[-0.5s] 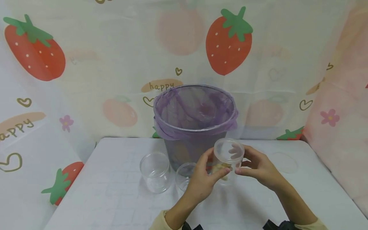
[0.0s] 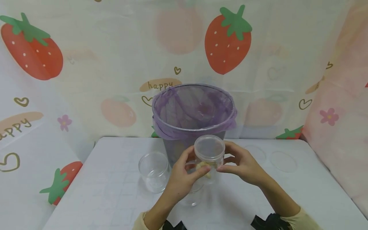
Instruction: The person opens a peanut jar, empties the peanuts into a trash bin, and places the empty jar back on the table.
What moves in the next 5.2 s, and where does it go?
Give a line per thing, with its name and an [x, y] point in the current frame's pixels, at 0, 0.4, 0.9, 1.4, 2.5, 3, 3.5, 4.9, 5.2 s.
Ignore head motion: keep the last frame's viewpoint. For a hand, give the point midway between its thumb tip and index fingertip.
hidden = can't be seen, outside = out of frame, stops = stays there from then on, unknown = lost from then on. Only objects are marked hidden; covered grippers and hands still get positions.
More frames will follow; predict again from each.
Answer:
clear plastic jar: [208, 161] [196, 164] [194, 165] [195, 165] [197, 165] [196, 165] [197, 167] [200, 169] [199, 169]
clear plastic jar lid: [209, 147] [197, 149] [195, 150] [195, 150] [197, 150] [197, 151] [198, 152] [202, 155] [201, 155]
left hand: [201, 153] [190, 154] [188, 156] [188, 156] [192, 158] [191, 158] [193, 159] [197, 161] [198, 161]
right hand: [212, 153] [201, 155] [199, 156] [199, 156] [201, 156] [203, 155] [210, 147] [193, 154] [192, 154]

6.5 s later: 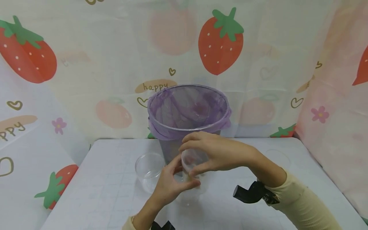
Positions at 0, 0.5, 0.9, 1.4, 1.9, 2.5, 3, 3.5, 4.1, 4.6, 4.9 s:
clear plastic jar lid: [195, 160] [196, 155] [200, 164] [195, 156] [197, 161] [195, 157] [196, 150] [200, 149] [202, 148] stops
right hand: [183, 161] [186, 152] [194, 167] [185, 154] [188, 163] [185, 155] [187, 152] [191, 149] stops

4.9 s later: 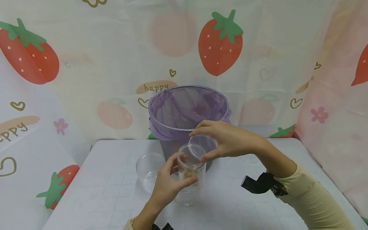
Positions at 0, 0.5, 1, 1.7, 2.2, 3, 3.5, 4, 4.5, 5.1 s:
clear plastic jar lid: [204, 147] [207, 143] [218, 139] [233, 139] [242, 140] [249, 150] [251, 160] [252, 171] [254, 175] [253, 177]
right hand: [193, 147] [197, 144] [206, 140] [220, 139] [228, 141] [235, 149] [237, 158] [240, 167] [240, 172] [240, 167]

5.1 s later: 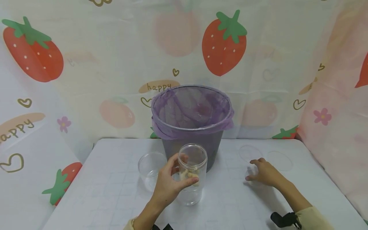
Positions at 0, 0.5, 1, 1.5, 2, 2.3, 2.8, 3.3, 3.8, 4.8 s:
clear plastic jar: [192, 167] [192, 167] [192, 167] [192, 167] [192, 168] [193, 167] [193, 167] [192, 168] [189, 165] [140, 129]
right hand: [242, 167] [247, 143] [247, 128] [244, 115] [236, 106] [227, 106] [223, 105] stops

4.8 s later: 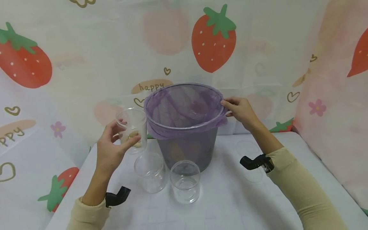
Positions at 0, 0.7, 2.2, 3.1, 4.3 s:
clear plastic jar: [133, 130] [131, 105] [132, 95] [135, 94] [145, 92]
left hand: [134, 128] [128, 104] [136, 97] [140, 93] [147, 91]

